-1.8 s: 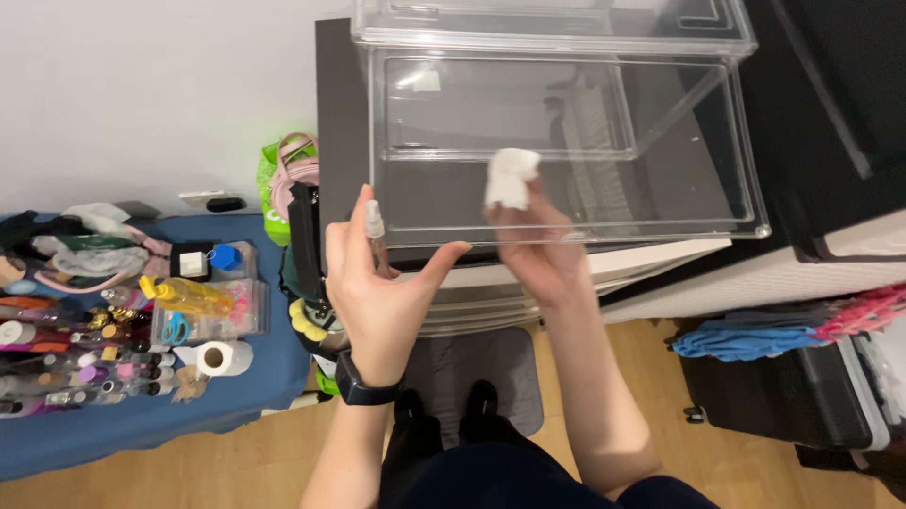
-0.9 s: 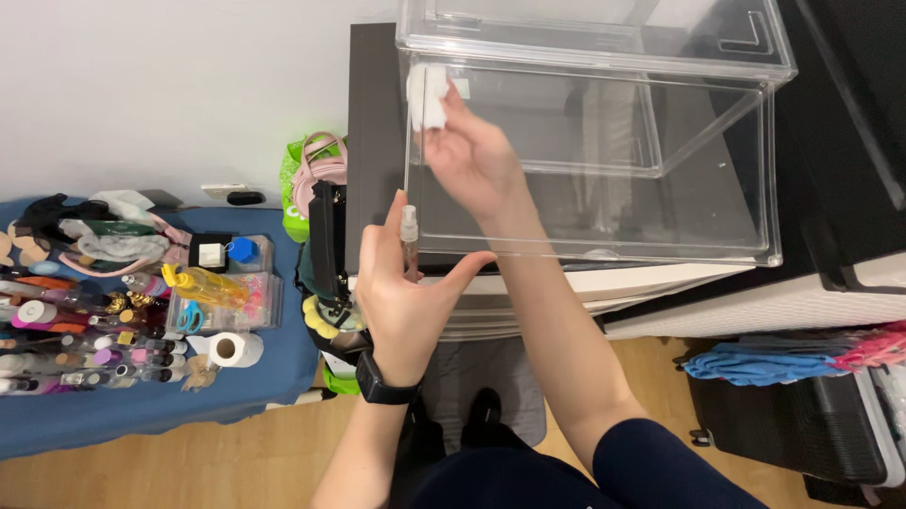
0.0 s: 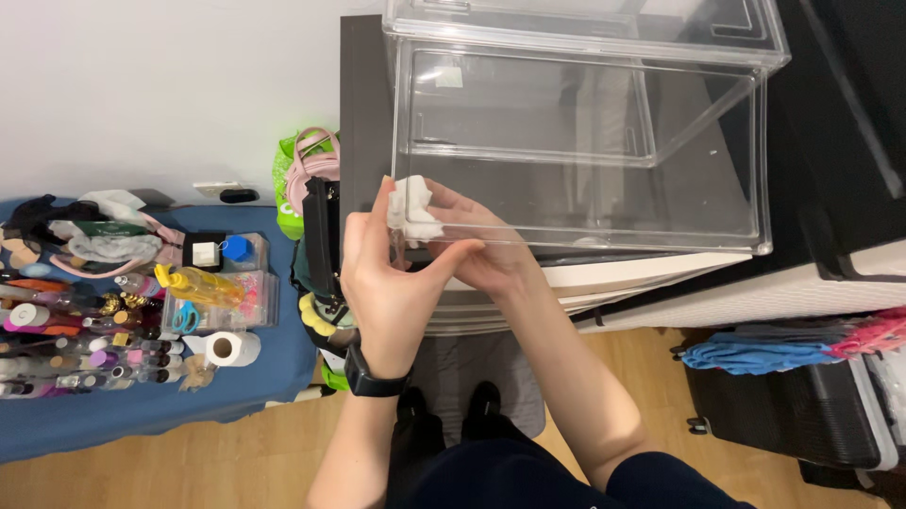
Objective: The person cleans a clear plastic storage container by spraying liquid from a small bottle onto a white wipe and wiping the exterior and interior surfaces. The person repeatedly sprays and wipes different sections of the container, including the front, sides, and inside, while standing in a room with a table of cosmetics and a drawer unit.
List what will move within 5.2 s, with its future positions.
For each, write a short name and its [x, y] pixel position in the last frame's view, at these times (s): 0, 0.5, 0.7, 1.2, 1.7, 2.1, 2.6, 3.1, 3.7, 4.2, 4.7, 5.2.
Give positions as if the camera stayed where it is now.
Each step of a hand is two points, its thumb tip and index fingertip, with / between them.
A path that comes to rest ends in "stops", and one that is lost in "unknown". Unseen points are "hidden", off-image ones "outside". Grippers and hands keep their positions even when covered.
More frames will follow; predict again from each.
white wipe: [415, 209] [551, 210] [611, 211] [743, 217] [740, 188] [747, 230] [743, 184] [759, 210] [758, 223] [766, 231] [771, 224] [706, 231]
right hand: [435, 210]/[411, 185] [579, 212]/[559, 192] [631, 233]/[620, 198] [756, 232]/[763, 215] [749, 203]/[769, 198] [754, 243]/[777, 226] [750, 194]/[748, 179] [765, 224]/[771, 205] [756, 237]/[771, 219] [757, 245]/[794, 225] [758, 233]/[773, 222] [703, 240]/[717, 220]

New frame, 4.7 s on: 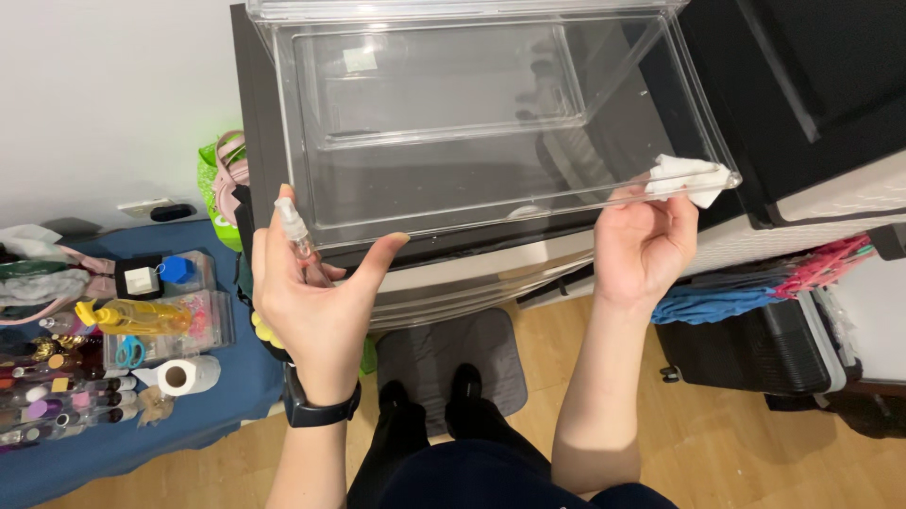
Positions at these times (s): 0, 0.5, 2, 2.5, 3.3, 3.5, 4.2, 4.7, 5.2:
white wipe: [689, 178] [629, 194] [674, 102] [667, 148] [613, 187] [651, 140] [655, 149] [652, 183] [620, 186]
clear plastic container door: [493, 117] [490, 122] [467, 117] [467, 114] [467, 120] stops
right hand: [679, 189]/[692, 175] [628, 203]/[639, 181] [676, 135]/[663, 141] [673, 174]/[661, 175] [627, 180]/[617, 172] [660, 130]/[673, 114] [682, 159]/[665, 150] [664, 182]/[661, 179] [635, 180]/[622, 185]

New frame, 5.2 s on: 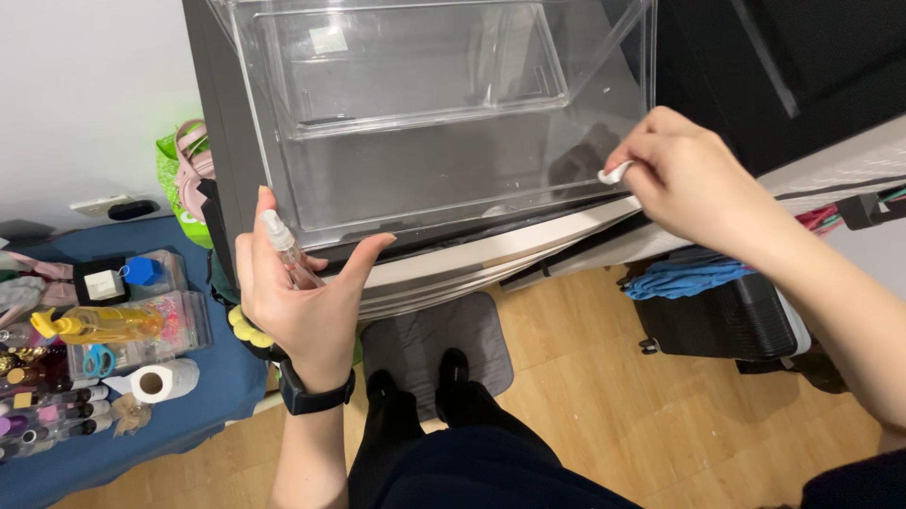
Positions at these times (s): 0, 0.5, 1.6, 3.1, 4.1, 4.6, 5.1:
white wipe: [614, 173] [694, 96] [658, 162] [669, 168] [460, 205] [614, 177] [391, 226]
small clear spray bottle: [287, 249] [285, 250] [286, 246] [283, 243] [287, 248] [292, 247] [308, 248]
right hand: [631, 166]/[616, 172] [696, 102]/[703, 89] [672, 162]/[660, 133] [687, 176]/[663, 154] [483, 205]/[461, 192] [635, 172]/[627, 156] [423, 218]/[403, 203]

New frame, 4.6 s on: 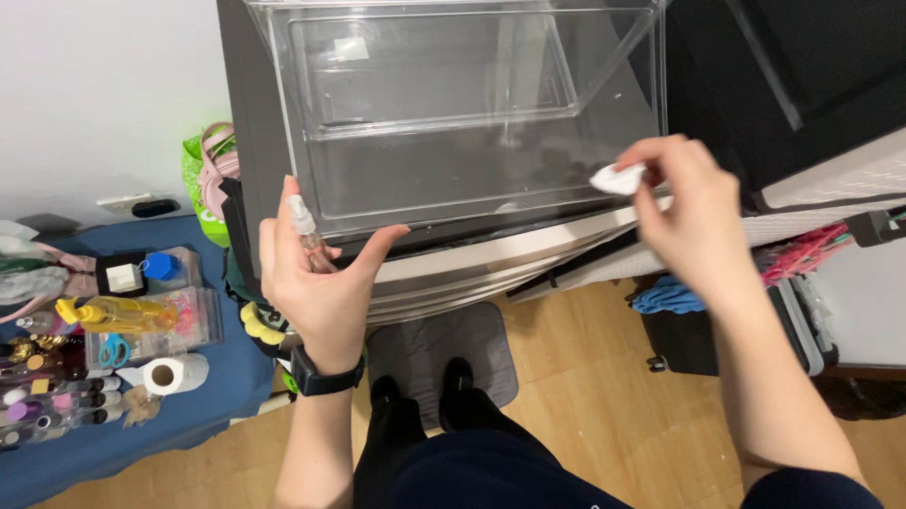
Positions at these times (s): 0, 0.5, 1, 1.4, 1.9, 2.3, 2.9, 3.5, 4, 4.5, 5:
white wipe: [619, 178] [405, 216] [465, 115] [653, 25] [451, 36] [290, 50] [423, 163] [426, 193] [418, 213] [436, 214] [437, 222]
small clear spray bottle: [310, 235] [324, 237] [321, 251] [322, 247] [328, 238] [329, 213] [315, 164] [323, 181] [351, 221] [371, 229] [376, 231]
clear plastic container door: [474, 115] [479, 116] [484, 106] [492, 101] [478, 113] [474, 107] [467, 90] [461, 82] stops
left hand: [399, 226]/[296, 176] [397, 232]/[304, 185] [408, 238]/[255, 206] [404, 231]/[268, 203] [403, 231]/[282, 194] [368, 214]/[324, 189] [338, 174]/[321, 153] [363, 178]/[352, 179] [393, 226]/[391, 223] [424, 238]/[398, 203] [427, 238]/[411, 211]
right hand: [639, 174]/[632, 158] [436, 210]/[417, 194] [469, 133]/[469, 103] [669, 28]/[663, 15] [475, 45]/[457, 22] [315, 56]/[287, 32] [447, 166]/[431, 160] [449, 197]/[445, 187] [451, 210]/[450, 207] [462, 211]/[451, 213] [458, 236]/[444, 229]

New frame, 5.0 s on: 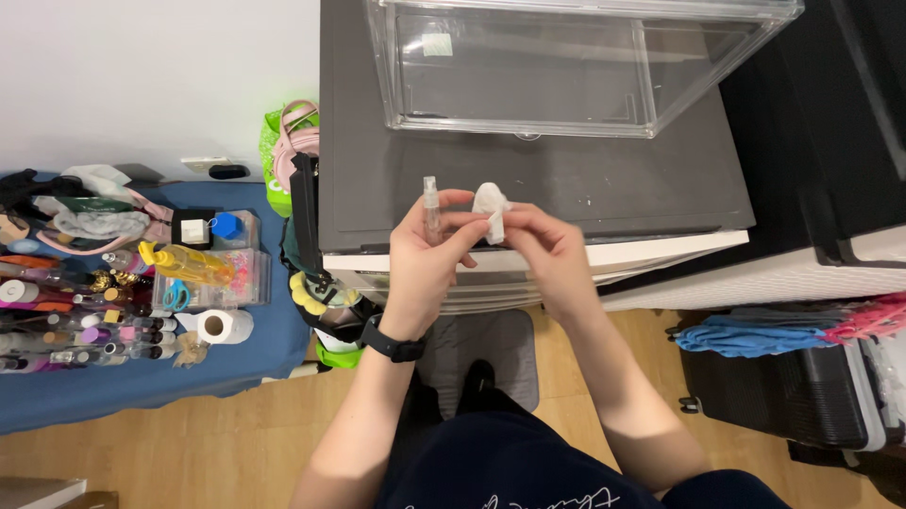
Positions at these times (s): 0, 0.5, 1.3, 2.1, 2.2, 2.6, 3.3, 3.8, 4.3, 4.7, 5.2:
white wipe: [491, 209] [492, 216] [485, 239] [495, 245] [493, 232] [489, 230] [486, 230] [499, 235] [501, 218] [498, 214] [504, 228]
small clear spray bottle: [432, 209] [436, 209] [423, 206] [446, 213] [439, 208] [437, 207] [428, 204] [453, 209] [457, 218] stops
left hand: [480, 223]/[468, 195] [484, 223]/[472, 198] [458, 230]/[456, 204] [477, 238]/[479, 227] [471, 231]/[471, 224] [471, 225]/[468, 224] [468, 222]/[467, 204] [485, 230]/[477, 214] [490, 223]/[484, 208] [494, 226]/[490, 202] [484, 224]/[482, 210]
right hand: [509, 227]/[496, 218] [501, 234]/[490, 224] [520, 224]/[503, 231] [511, 217]/[531, 177] [523, 208]/[547, 171] [508, 231]/[506, 209] [510, 239]/[501, 216] [525, 242]/[506, 226] [508, 236]/[505, 221] [512, 228]/[507, 216] [523, 223]/[519, 210]

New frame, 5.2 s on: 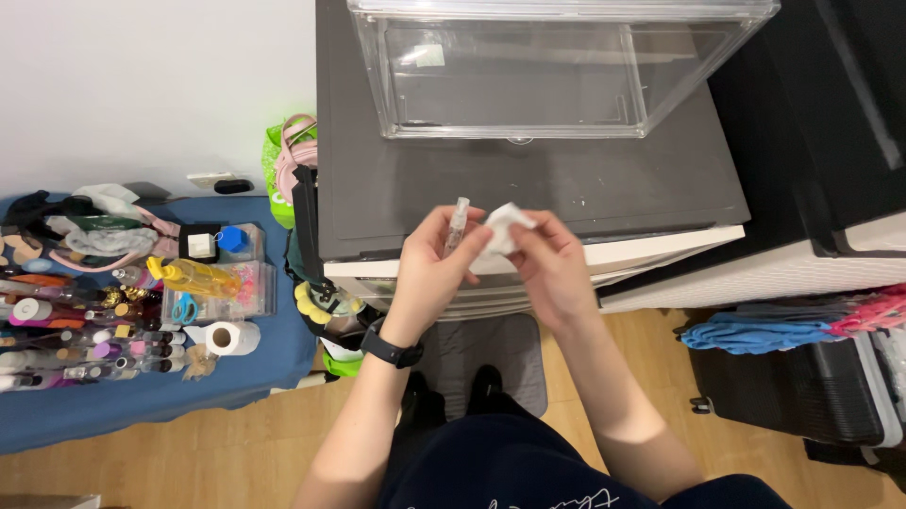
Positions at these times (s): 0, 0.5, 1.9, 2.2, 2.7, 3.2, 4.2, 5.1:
white wipe: [501, 235] [530, 227] [567, 215] [541, 211] [529, 212] [530, 212] [515, 215] [541, 129]
small clear spray bottle: [457, 226] [449, 211] [515, 201] [502, 205] [499, 211] hidden hidden [324, 207]
left hand: [481, 232]/[479, 218] [458, 221]/[461, 215] [519, 213]/[530, 167] [497, 220]/[515, 178] [495, 224]/[511, 186] [505, 239]/[514, 197] [507, 260]/[518, 221] [353, 202]/[342, 212]
right hand: [519, 229]/[516, 217] [542, 219]/[540, 207] [585, 210]/[583, 197] [561, 212]/[554, 194] [551, 208]/[548, 202] [551, 209]/[547, 203] [536, 214]/[531, 206] [554, 129]/[535, 122]

